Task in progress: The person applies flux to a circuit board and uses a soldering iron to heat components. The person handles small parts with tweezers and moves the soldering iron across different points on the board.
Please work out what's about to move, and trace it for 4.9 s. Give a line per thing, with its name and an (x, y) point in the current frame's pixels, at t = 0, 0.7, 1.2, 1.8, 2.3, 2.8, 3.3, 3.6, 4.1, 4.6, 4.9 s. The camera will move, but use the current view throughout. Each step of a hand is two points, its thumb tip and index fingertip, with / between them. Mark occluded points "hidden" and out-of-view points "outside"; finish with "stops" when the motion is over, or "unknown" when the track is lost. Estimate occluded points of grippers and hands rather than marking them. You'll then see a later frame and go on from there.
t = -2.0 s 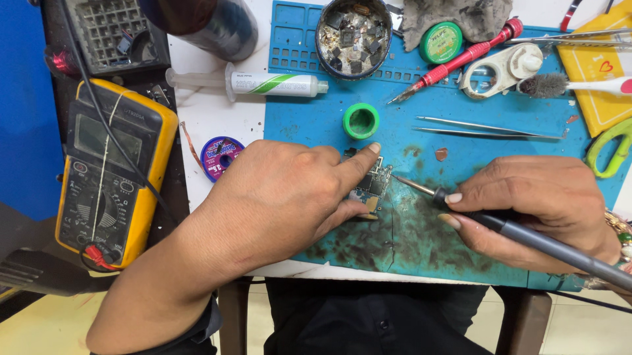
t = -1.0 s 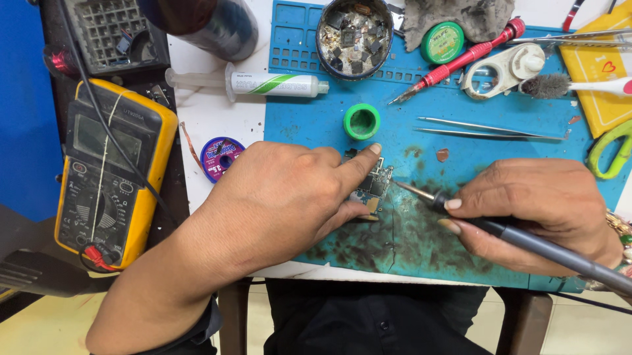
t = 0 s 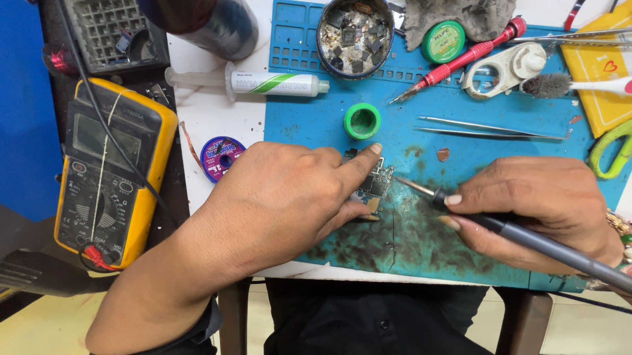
left hand: (366, 221)/(370, 150) (366, 222)/(370, 152) (371, 226)/(369, 199) (355, 217)/(361, 203) (351, 214)/(360, 204) (346, 214)/(360, 203) (344, 216)/(357, 203) (345, 214)/(358, 202) (345, 214)/(359, 203) (351, 214)/(359, 205) (353, 216)/(362, 206)
right hand: (454, 224)/(455, 199) (460, 220)/(463, 198) (461, 223)/(465, 203) (462, 224)/(464, 203) (462, 221)/(466, 200) (465, 222)/(469, 201) (462, 223)/(465, 204) stops

